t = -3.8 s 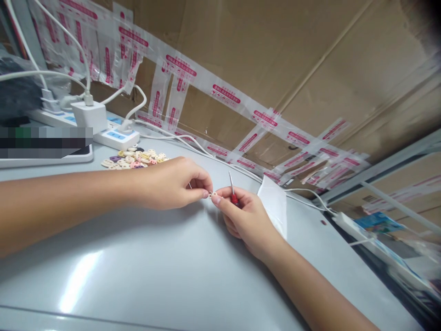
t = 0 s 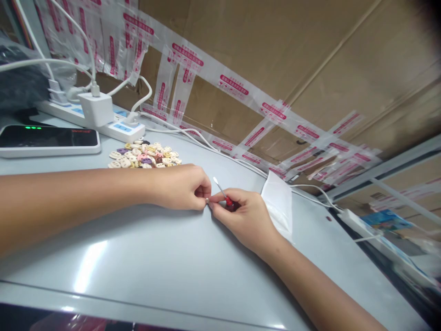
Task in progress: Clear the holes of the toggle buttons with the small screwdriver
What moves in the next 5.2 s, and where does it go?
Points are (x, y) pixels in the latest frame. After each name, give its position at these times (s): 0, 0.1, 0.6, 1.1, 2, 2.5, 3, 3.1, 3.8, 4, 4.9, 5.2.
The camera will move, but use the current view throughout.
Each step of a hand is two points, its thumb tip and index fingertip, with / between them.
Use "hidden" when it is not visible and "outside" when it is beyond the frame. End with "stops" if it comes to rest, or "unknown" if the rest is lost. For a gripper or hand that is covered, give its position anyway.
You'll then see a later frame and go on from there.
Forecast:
small screwdriver with red and clear purple handle: (228, 200) (228, 201) (226, 202) (224, 202) (223, 202) (222, 202) (222, 201) (222, 201) (220, 198) (220, 199) (227, 194) (232, 192)
left hand: (201, 204)/(200, 210) (201, 203)/(201, 210) (200, 202)/(199, 209) (198, 200)/(199, 204) (197, 201)/(197, 208) (197, 201)/(197, 208) (197, 202)/(197, 208) (198, 202)/(198, 208) (195, 199)/(190, 203) (194, 199)/(191, 204) (196, 198)/(198, 203) (201, 199)/(199, 204)
right hand: (216, 207)/(208, 207) (215, 207)/(208, 207) (215, 207)/(207, 207) (213, 206)/(204, 206) (213, 207)/(203, 207) (212, 207)/(206, 212) (212, 207)/(205, 211) (212, 207)/(206, 211) (212, 205)/(203, 209) (212, 205)/(205, 211) (210, 200)/(205, 200) (215, 196)/(213, 196)

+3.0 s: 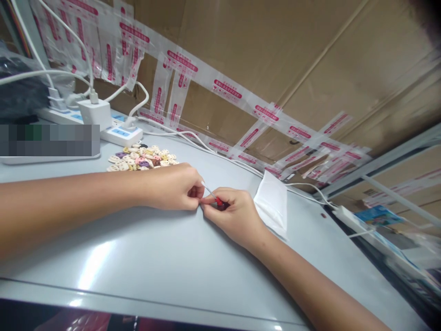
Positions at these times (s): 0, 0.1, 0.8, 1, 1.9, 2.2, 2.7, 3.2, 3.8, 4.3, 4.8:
small screwdriver with red and clear purple handle: (218, 201) (218, 201) (216, 199) (216, 199) (223, 194) (228, 192) (236, 186) (233, 172) (220, 181) stops
cream two-hole toggle button: (200, 201) (200, 201) (198, 199) (198, 200) (201, 195) (201, 198) (201, 194) (200, 190) stops
left hand: (194, 203)/(194, 209) (195, 203)/(195, 209) (192, 200)/(187, 204) (191, 200)/(188, 205) (193, 199)/(195, 204) (197, 199)/(197, 204) (182, 206)/(177, 211) (189, 190)/(188, 192) (201, 173)/(203, 175) (200, 176)/(202, 175) (200, 178)/(202, 175)
right hand: (208, 207)/(202, 211) (209, 207)/(203, 212) (209, 205)/(200, 209) (208, 205)/(202, 211) (207, 200)/(202, 201) (211, 196)/(210, 197) (219, 189)/(220, 189) (217, 174)/(215, 170) (199, 177)/(203, 180) (199, 179)/(201, 182) (199, 181)/(202, 183)

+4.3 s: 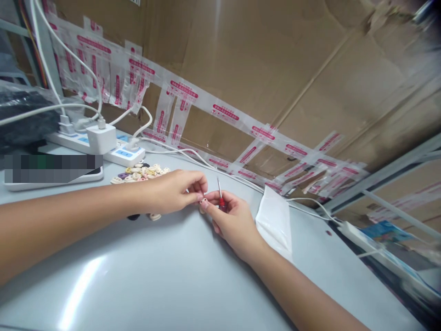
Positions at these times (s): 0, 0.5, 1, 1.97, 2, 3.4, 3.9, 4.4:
small screwdriver with red and clear purple handle: (222, 201) (222, 202) (226, 202) (242, 197) (242, 197) (231, 204) stops
cream two-hole toggle button: (202, 211) (202, 211) (202, 211) hidden hidden (209, 195) stops
left hand: (202, 197)/(204, 196) (202, 199)/(204, 196) (205, 196)/(208, 194) (205, 208)/(210, 215) (205, 208)/(209, 216) (208, 194)/(215, 193) (207, 193)/(213, 193) (209, 198)/(217, 199)
right hand: (201, 200)/(203, 203) (201, 202)/(204, 203) (206, 198)/(210, 200) (220, 188)/(227, 191) (220, 188)/(228, 190) (207, 200)/(212, 203) stops

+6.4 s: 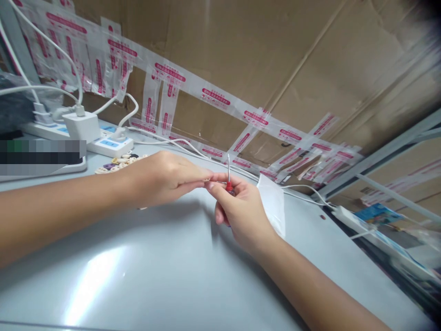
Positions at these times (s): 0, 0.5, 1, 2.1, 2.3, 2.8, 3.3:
small screwdriver with red and clear purple handle: (229, 186) (226, 187) (226, 187) (219, 198) (251, 191) (272, 221) (270, 219)
small white pouch: (272, 202) (272, 202) (272, 202) (272, 202) (272, 202) (261, 202) (264, 197)
left hand: (202, 184)/(212, 189) (198, 187)/(208, 190) (199, 188)/(201, 192) (200, 191)/(201, 186) (185, 187)/(185, 191) (182, 206)/(176, 211) (180, 206)/(175, 212)
right hand: (206, 182)/(205, 184) (204, 181)/(202, 188) (204, 184)/(205, 190) (201, 184)/(209, 189) (230, 200)/(238, 200) (261, 223)/(263, 226) (261, 217)/(259, 209)

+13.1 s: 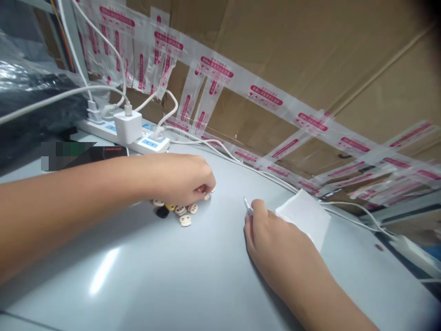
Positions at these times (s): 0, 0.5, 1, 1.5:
small screwdriver with red and clear purple handle: (250, 211) (246, 199) (248, 196) (245, 199)
cream two-hole toggle button: hidden (211, 197) (227, 182) (227, 177)
right hand: (252, 223)/(254, 229) (241, 198)/(246, 212) (248, 198)/(243, 209) (244, 201)/(240, 214)

